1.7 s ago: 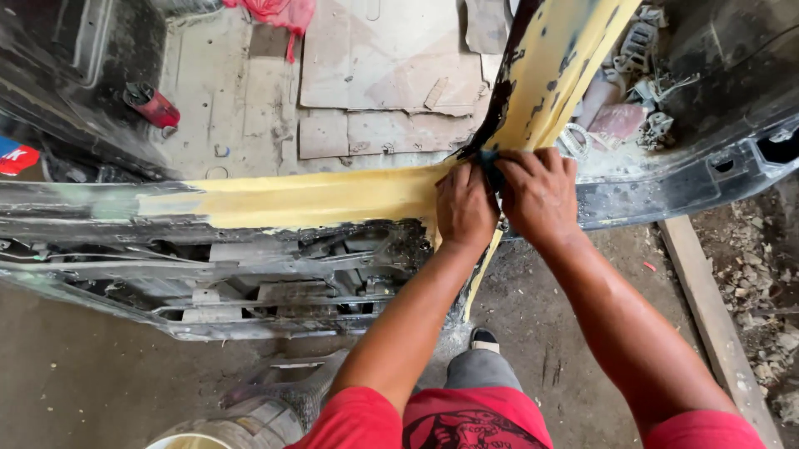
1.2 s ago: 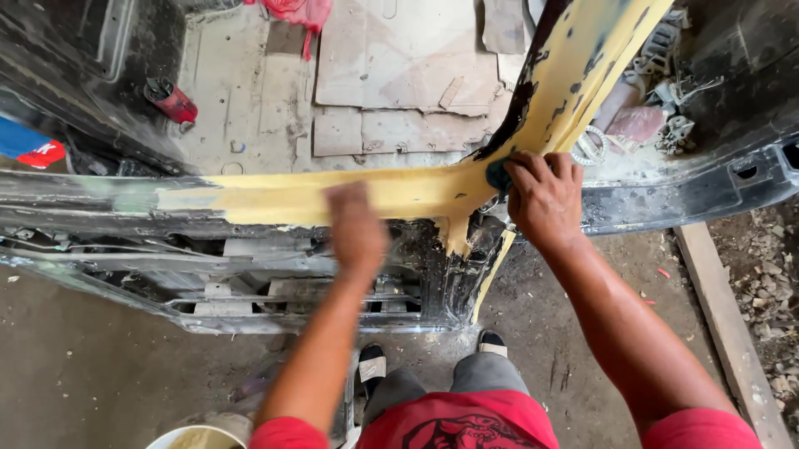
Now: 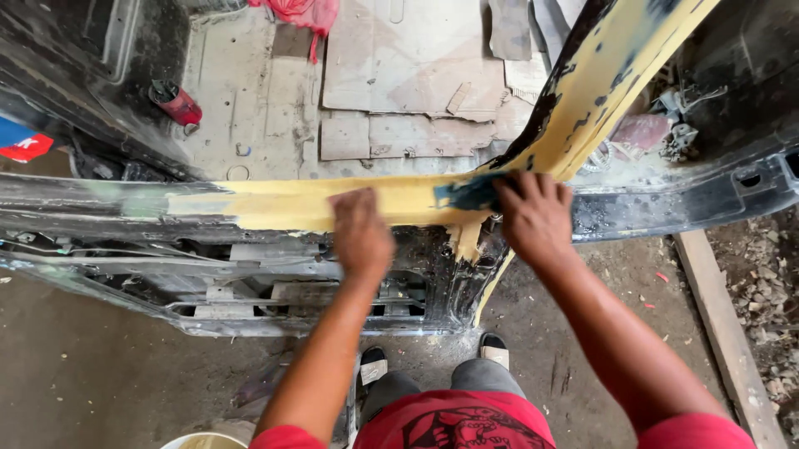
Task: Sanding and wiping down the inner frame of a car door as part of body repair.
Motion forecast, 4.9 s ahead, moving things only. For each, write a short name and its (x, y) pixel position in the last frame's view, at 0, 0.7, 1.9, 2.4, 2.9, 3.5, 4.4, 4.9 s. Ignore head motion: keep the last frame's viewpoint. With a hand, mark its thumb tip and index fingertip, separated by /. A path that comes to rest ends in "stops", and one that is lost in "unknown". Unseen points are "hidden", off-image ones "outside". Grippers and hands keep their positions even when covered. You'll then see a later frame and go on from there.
blue cloth rag: (472, 193) (494, 186) (485, 190) (478, 192) stops
reddish-brown sandpaper piece: (352, 200) (433, 196) (335, 200) (378, 202) (375, 196) (434, 195) (402, 188) (378, 185)
left hand: (376, 215)/(371, 189) (438, 210)/(447, 190) (347, 221)/(347, 184) (391, 214)/(394, 185) (398, 216)/(386, 186) (465, 211)/(458, 190) (405, 211)/(409, 183) (397, 208)/(403, 184)
right hand: (504, 199)/(491, 182) (512, 204)/(503, 184) (502, 208)/(493, 188) (491, 208)/(486, 189) (493, 210)/(486, 188) (483, 206)/(483, 187) (487, 213)/(480, 186) (488, 211)/(480, 184)

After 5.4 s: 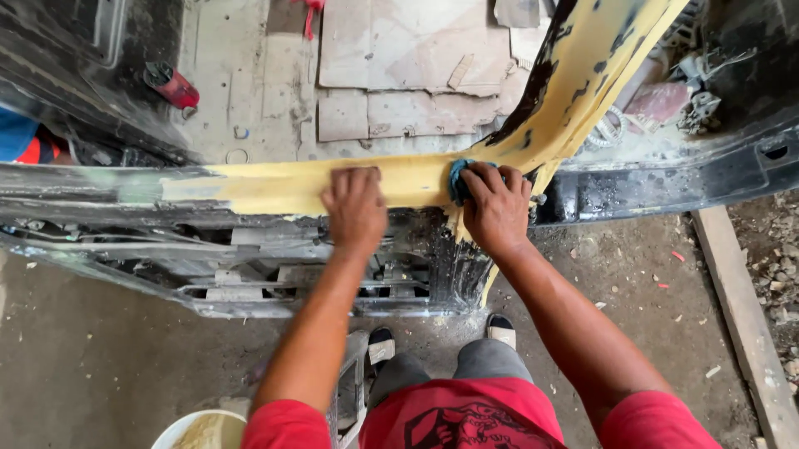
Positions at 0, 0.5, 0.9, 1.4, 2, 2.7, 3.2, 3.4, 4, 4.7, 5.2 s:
blue cloth rag: (461, 178) (455, 182) (459, 179) (454, 181) (455, 178) (454, 185) (477, 176) (478, 175) (483, 175) (515, 150) (402, 191)
reddish-brown sandpaper piece: (356, 175) (379, 177) (352, 175) (389, 175) (377, 173) (356, 184) (376, 176) (302, 180) (305, 176) (462, 167) (308, 190)
left hand: (377, 200)/(379, 174) (407, 194)/(402, 166) (375, 195)/(371, 170) (404, 187)/(404, 166) (388, 198)/(393, 173) (386, 199)/(374, 174) (386, 194)/(395, 177) (325, 198)/(325, 176) (331, 195)/(334, 175) (487, 186)/(487, 175) (340, 199)/(327, 177)
right hand: (470, 199)/(463, 171) (467, 197)/(459, 173) (470, 199)/(463, 171) (466, 199)/(458, 171) (469, 197)/(458, 170) (476, 200)/(462, 176) (501, 185)/(486, 162) (501, 186)/(487, 163) (508, 186)/(492, 164) (529, 169)/(512, 145) (425, 213)/(412, 183)

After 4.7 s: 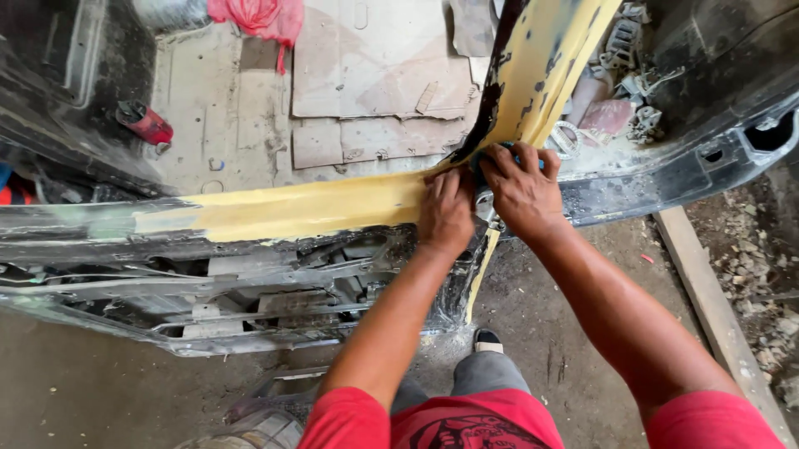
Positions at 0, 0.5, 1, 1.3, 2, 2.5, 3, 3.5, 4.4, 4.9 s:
blue cloth rag: (484, 162) (380, 207) (444, 196) (438, 199) (438, 195) (329, 212) (410, 203) (432, 197) (429, 225) (417, 226)
reddish-brown sandpaper piece: (437, 181) (289, 211) (290, 206) (381, 204) (390, 193) (268, 222) (317, 209) (299, 212) (349, 207) (383, 227)
left hand: (462, 198)/(461, 187) (321, 218)/(307, 198) (311, 218)/(312, 198) (410, 209)/(407, 195) (407, 209)/(409, 194) (292, 223)/(291, 209) (354, 210)/(341, 194) (332, 216)/(319, 197) (351, 199)/(359, 190) (363, 209)/(372, 201)
right hand: (498, 179)/(481, 158) (404, 227)/(389, 199) (474, 203)/(458, 180) (464, 206)/(446, 182) (460, 208)/(447, 181) (339, 230)/(327, 202) (451, 212)/(436, 189) (465, 210)/(454, 192) (450, 231)/(437, 218) (392, 238)/(388, 224)

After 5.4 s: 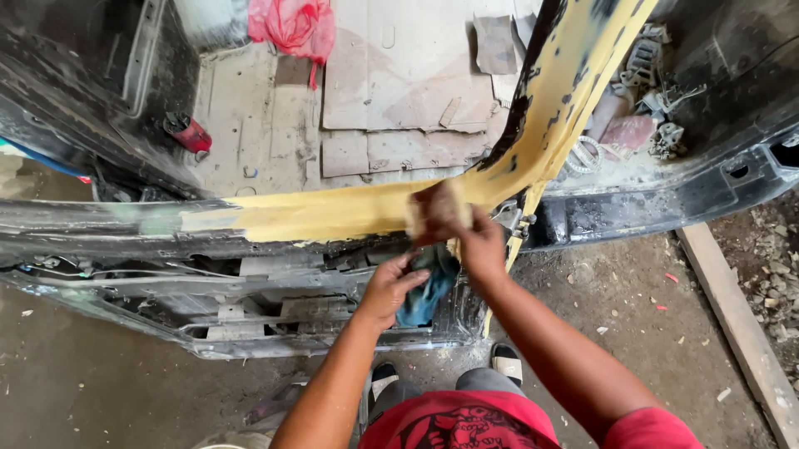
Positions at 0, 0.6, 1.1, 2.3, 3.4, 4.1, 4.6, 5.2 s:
blue cloth rag: (424, 284) (320, 209) (320, 210) (323, 206) stops
reddish-brown sandpaper piece: (436, 212) (435, 191) (441, 193) (372, 200) (403, 197) (355, 195) (355, 193) (368, 199)
left hand: (426, 275)/(431, 257) (312, 210)/(302, 193) stops
right hand: (450, 219)/(448, 210) (448, 211)/(441, 193) (450, 213)/(432, 194) (386, 222)/(359, 205) (405, 216)/(384, 198) (358, 225)/(340, 207) (355, 225)/(338, 208) (361, 223)/(348, 206)

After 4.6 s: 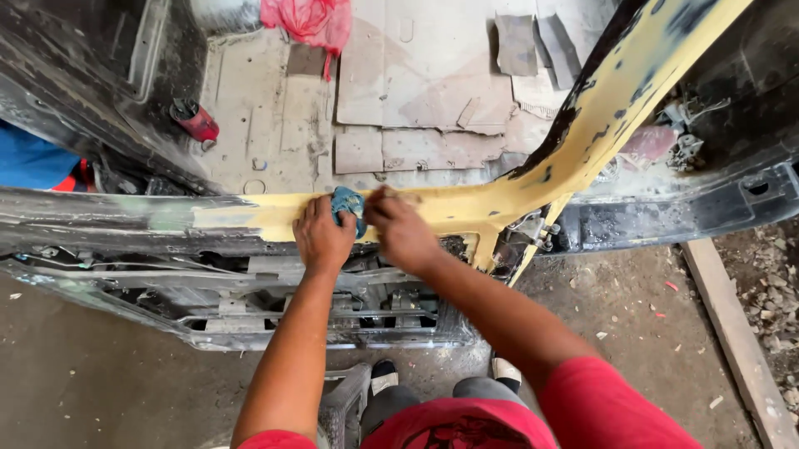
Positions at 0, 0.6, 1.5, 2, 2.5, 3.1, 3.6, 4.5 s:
blue cloth rag: (348, 208) (351, 212) (344, 211) (345, 207) (342, 211) (412, 201) (412, 199) (339, 210)
reddish-brown sandpaper piece: (382, 201) (395, 207) (459, 205) (514, 191) (500, 195) (539, 189) (558, 157) (417, 203)
left hand: (340, 213)/(330, 202) (339, 214)/(328, 202) (336, 213)/(326, 203) (339, 213)/(329, 198) (337, 214)/(328, 201) (423, 221)/(412, 201) (409, 212)/(407, 200) (342, 219)/(328, 202)
right hand: (381, 232)/(364, 215) (387, 231)/(374, 213) (453, 219)/(436, 210) (503, 222)/(484, 211) (504, 210)/(489, 191) (527, 217)/(509, 206) (546, 192)/(531, 177) (403, 228)/(389, 208)

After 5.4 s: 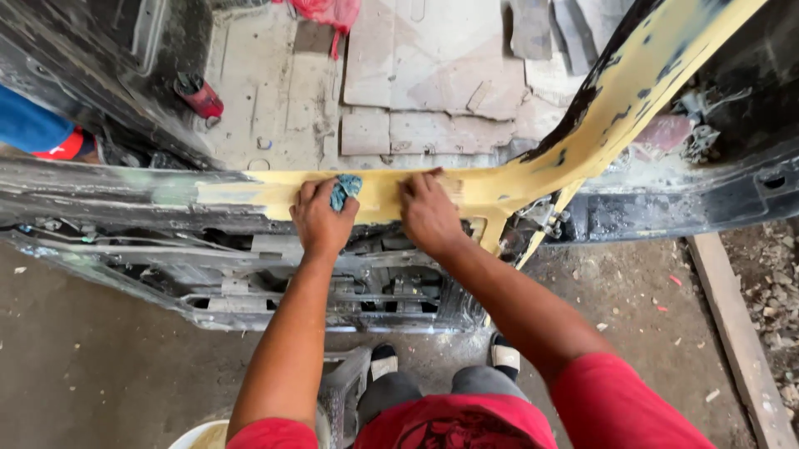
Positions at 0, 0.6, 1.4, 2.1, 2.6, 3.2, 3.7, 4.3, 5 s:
blue cloth rag: (346, 190) (342, 191) (343, 191) (341, 187) (361, 196) (421, 193) (511, 177) (502, 174) (502, 184)
reddish-brown sandpaper piece: (432, 185) (407, 185) (592, 133) (570, 137) (586, 128) (622, 81) (638, 73) (569, 145) (582, 135)
left hand: (349, 200)/(335, 181) (350, 201)/(335, 181) (350, 200)/(336, 184) (347, 198)/(333, 181) (369, 205)/(354, 187) (425, 204)/(414, 187) (506, 198)/(501, 180) stops
right hand: (414, 208)/(407, 192) (401, 211)/(387, 191) (565, 175)/(539, 157) (540, 179)/(519, 153) (575, 173)/(540, 144) (604, 129)/(588, 100) (604, 133)/(591, 94) (568, 169)/(543, 136) (579, 150)/(554, 122)

